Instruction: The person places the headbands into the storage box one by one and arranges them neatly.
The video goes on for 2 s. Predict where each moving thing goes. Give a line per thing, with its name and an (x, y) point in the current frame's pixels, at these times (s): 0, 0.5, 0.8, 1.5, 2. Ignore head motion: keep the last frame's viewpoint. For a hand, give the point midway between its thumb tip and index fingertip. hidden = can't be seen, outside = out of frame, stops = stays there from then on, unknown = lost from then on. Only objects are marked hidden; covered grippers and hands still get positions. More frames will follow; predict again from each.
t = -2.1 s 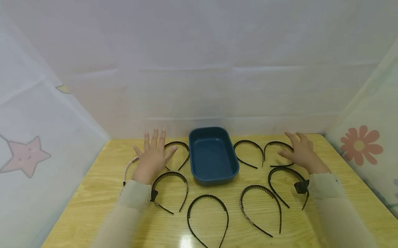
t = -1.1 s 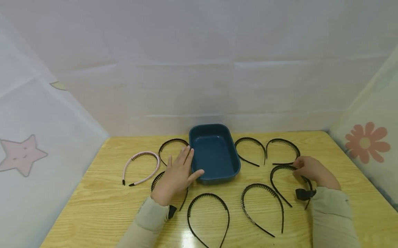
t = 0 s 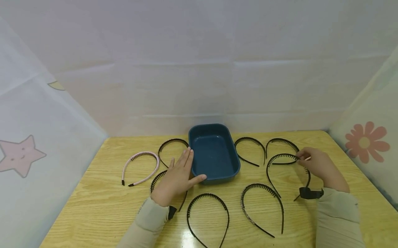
black toothed headband: (288, 176) (283, 164) (278, 156) (264, 142) (246, 144)
right hand: (291, 160) (289, 150) (288, 146) (279, 139) (257, 141)

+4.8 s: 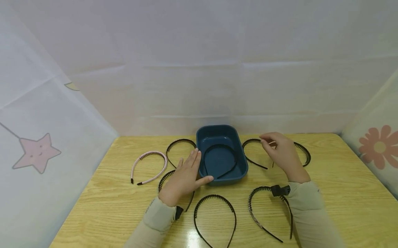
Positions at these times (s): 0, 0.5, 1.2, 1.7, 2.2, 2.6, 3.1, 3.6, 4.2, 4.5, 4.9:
black toothed headband: (294, 154) (294, 154) (294, 154) (294, 154) (292, 154) (293, 156) (293, 156) (292, 153) (293, 143) (290, 139) (280, 134)
right hand: (256, 140) (289, 138) (309, 150) (307, 160) (303, 161) (303, 160) (304, 157) (305, 152) (303, 144) (301, 141) (292, 138)

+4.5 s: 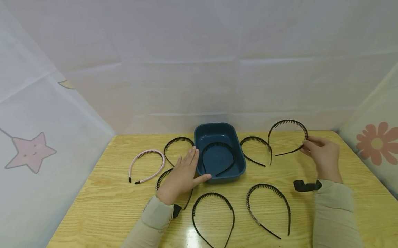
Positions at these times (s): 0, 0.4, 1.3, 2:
black toothed headband: (288, 136) (278, 132) (254, 130) (230, 139)
right hand: (299, 139) (290, 136) (266, 133) (240, 138)

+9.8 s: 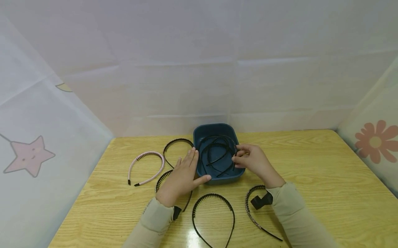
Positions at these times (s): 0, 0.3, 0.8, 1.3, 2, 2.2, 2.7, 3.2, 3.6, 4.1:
black headband with patterned side: (266, 210) (266, 210) (266, 210) (266, 210) (266, 210) (268, 210) (266, 202) (263, 191) (263, 178) (265, 161)
right hand: (229, 152) (229, 153) (236, 150) (243, 158) (255, 184) (256, 185) (257, 180) (257, 170) (262, 159) (268, 144)

